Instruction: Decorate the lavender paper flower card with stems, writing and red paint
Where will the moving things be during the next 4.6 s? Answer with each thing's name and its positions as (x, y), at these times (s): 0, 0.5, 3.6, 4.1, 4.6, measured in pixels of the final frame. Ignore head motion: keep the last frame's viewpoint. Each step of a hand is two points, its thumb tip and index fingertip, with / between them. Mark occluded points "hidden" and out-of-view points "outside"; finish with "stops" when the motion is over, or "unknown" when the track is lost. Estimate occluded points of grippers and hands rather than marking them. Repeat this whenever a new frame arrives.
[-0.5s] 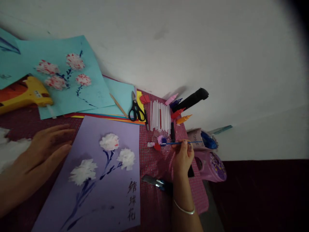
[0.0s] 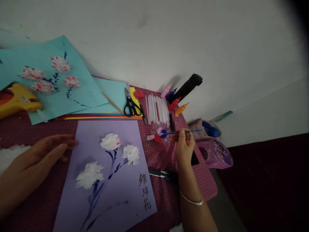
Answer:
blue paintbrush: (180, 132) (167, 135) (179, 134) (183, 134) (178, 117)
lavender paper flower card: (107, 173) (107, 173) hidden hidden (115, 158)
right hand: (182, 130)/(179, 132) (174, 132)/(172, 133) (179, 132)/(176, 135) (187, 130)/(184, 134) (179, 109)/(174, 116)

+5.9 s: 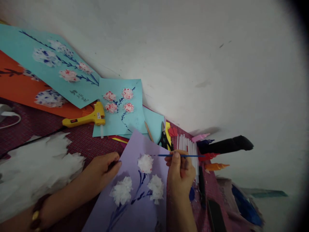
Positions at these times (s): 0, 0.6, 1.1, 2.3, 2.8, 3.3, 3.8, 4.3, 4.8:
blue paintbrush: (175, 155) (172, 156) (171, 155) (170, 158) (169, 158) (165, 158) (167, 159) (168, 158) (169, 154)
right hand: (174, 153)/(170, 154) (168, 154)/(165, 154) (167, 154)/(163, 155) (170, 156)/(167, 157) (167, 156)/(164, 157) (162, 156)/(158, 159) (164, 157)/(160, 159) (165, 156)/(162, 159) (171, 149)/(167, 154)

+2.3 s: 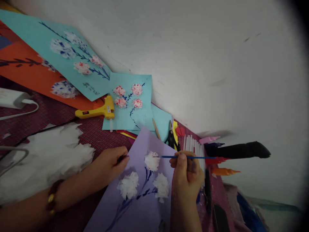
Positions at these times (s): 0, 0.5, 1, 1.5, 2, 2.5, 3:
blue paintbrush: (180, 157) (179, 157) (174, 157) (177, 158) (178, 158) (178, 153) (176, 152)
right hand: (181, 156)/(176, 156) (177, 156)/(173, 156) (173, 155)/(167, 157) (174, 156)/(169, 158) (175, 155)/(171, 158) (181, 148)/(176, 154) (180, 145)/(176, 152)

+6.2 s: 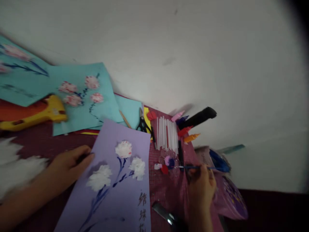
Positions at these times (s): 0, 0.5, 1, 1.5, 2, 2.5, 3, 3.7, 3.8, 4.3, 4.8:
blue paintbrush: (196, 168) (156, 147) (152, 141) (154, 140) (151, 139) (153, 140) (150, 140) (146, 142) (146, 142) (141, 143) (139, 144)
lavender paper flower card: (113, 182) (111, 183) (111, 183) (112, 182) (112, 182) (112, 181) (111, 183) (111, 182) (110, 182) (109, 183) (107, 184)
left hand: (93, 156)/(88, 161) (92, 156)/(85, 164) (92, 156)/(84, 164) (92, 156)/(82, 165) (93, 157)/(83, 163) (93, 156)/(84, 164) (92, 156)/(84, 164) (92, 156)/(83, 164) stops
right hand: (199, 163)/(196, 167) (166, 140)/(163, 145) (155, 138)/(151, 140) (161, 136)/(156, 139) (154, 136)/(150, 138) (157, 136)/(152, 138) (151, 137)/(147, 138) (149, 138)/(146, 141) (148, 138)/(145, 141) (140, 142)/(137, 142) (137, 143)/(134, 144)

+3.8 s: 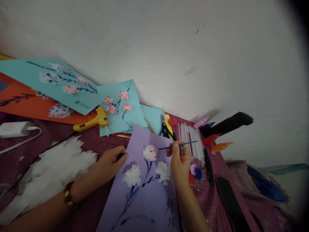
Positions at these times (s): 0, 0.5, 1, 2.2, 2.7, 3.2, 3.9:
blue paintbrush: (174, 146) (169, 147) (167, 148) (171, 149) (166, 149) (166, 148) (174, 148)
right hand: (177, 143)/(172, 145) (168, 146)/(165, 146) (166, 147)/(162, 147) (173, 146)/(169, 149) (165, 146)/(164, 150) (166, 146)/(165, 150) (177, 143)/(175, 148)

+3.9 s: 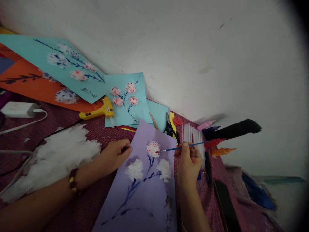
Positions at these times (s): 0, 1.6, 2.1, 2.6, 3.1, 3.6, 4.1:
blue paintbrush: (180, 148) (242, 169) (225, 183) (219, 180) (204, 168) (183, 148) (182, 148)
right hand: (184, 142)/(180, 147) (235, 165)/(228, 166) (235, 182)/(229, 185) (221, 178)/(216, 180) (213, 165)/(210, 168) (186, 146)/(180, 148) (185, 146)/(179, 147)

